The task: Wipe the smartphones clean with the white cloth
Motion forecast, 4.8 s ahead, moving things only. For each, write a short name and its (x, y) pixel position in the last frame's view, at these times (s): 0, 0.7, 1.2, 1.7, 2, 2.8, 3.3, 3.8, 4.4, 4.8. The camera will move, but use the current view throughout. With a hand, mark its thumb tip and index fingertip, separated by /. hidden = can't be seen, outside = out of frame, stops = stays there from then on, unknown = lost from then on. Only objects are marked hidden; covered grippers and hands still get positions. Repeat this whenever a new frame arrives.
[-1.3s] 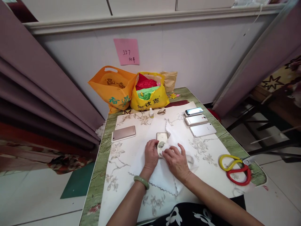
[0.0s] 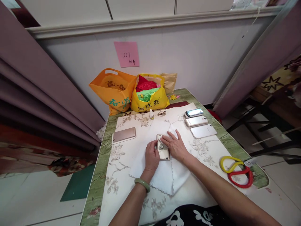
white and gold smartphone with ring holder: (163, 147) (163, 147) (163, 147) (163, 147) (163, 147) (163, 147) (163, 147) (164, 147) (169, 151) (167, 151)
left hand: (155, 150)/(158, 142) (155, 150)/(157, 141) (155, 150)/(157, 141) (155, 150)/(158, 142) (155, 150)/(158, 142) (155, 150)/(159, 143) (162, 150)/(162, 146) (160, 145)/(164, 145) (160, 153)/(163, 142) (166, 155)/(164, 146)
right hand: (167, 144)/(160, 139) (172, 148)/(164, 141) (171, 143)/(164, 135) (174, 154)/(166, 147) (170, 141)/(164, 134) (170, 144)/(163, 138) (173, 149)/(168, 142) (181, 145)/(177, 141) (176, 149)/(171, 145) (172, 154)/(169, 144)

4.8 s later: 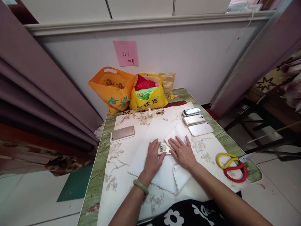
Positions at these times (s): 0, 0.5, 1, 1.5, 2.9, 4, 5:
left hand: (164, 153)/(162, 143) (166, 154)/(162, 143) (165, 153)/(162, 143) (165, 153)/(162, 143) (167, 154)/(162, 143) (163, 145)/(163, 149) (165, 144)/(166, 145)
right hand: (171, 151)/(168, 142) (166, 160)/(165, 145) (166, 164)/(164, 150) (165, 163)/(164, 149) (170, 157)/(173, 142) (183, 150)/(180, 148) (174, 159)/(170, 157)

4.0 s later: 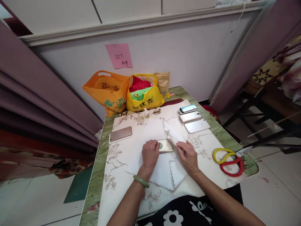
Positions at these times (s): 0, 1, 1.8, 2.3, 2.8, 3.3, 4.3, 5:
left hand: (158, 144)/(159, 147) (160, 143)/(162, 144) (159, 144)/(160, 144) (159, 144)/(160, 144) (158, 144)/(159, 144) (159, 144)/(159, 145) (158, 145)/(159, 145) (170, 160)/(172, 152)
right hand: (178, 147)/(176, 145) (169, 157)/(165, 155) (165, 135)/(164, 135) (167, 146)/(167, 148) (159, 155)/(160, 157) (167, 143)/(167, 144) (165, 139)/(166, 142) (180, 139)/(176, 137)

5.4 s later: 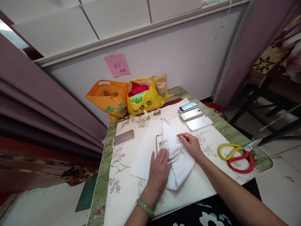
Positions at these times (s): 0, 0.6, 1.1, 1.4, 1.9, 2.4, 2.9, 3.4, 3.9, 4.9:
white and gold smartphone with ring holder: (161, 146) (162, 146) (161, 146) (161, 146) (161, 146) (162, 146) (162, 146) (160, 150) (157, 154) (157, 155)
left hand: (169, 164)/(170, 152) (172, 161)/(172, 150) (166, 164)/(168, 153) (164, 168)/(168, 157) (166, 165)/(170, 155) (181, 163)/(178, 148) (183, 156)/(177, 141) (179, 153)/(172, 140) (182, 160)/(173, 146) (161, 150)/(150, 144)

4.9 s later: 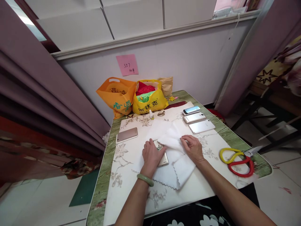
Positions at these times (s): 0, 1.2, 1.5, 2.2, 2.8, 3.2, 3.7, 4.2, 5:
left hand: (164, 148)/(154, 142) (181, 158)/(175, 144) (181, 164)/(175, 149) (174, 160)/(172, 149) (159, 150)/(162, 149) (160, 153)/(161, 152) (159, 153)/(161, 153) (159, 153)/(162, 152) (163, 152)/(163, 152)
right hand: (182, 140)/(181, 140) (183, 139)/(181, 141) (183, 138)/(181, 141) (183, 139)/(181, 138) (171, 152)/(167, 149) (169, 154)/(169, 156) (163, 139)/(163, 140) (168, 145)/(168, 147) (166, 138)/(166, 140)

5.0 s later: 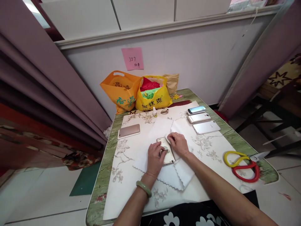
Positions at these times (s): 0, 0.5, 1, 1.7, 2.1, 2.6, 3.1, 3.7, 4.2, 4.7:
white and gold smartphone with ring holder: (166, 151) (164, 139) (165, 134) (165, 137) stops
left hand: (165, 151)/(165, 150) (163, 135)/(163, 137) (163, 133)/(163, 132) (163, 132)/(163, 129) (161, 134)/(161, 131) (160, 134)/(161, 130) (159, 134)/(160, 132) (159, 135)/(161, 132) (157, 132)/(160, 132) (160, 134)/(160, 133)
right hand: (169, 137)/(169, 139) (179, 133)/(178, 134) (177, 133)/(176, 134) (169, 141)/(168, 143) (170, 146)/(168, 142) (165, 128)/(164, 129) (169, 144)/(168, 145) (167, 147)/(165, 148) (161, 130)/(160, 130) (165, 133)/(164, 133)

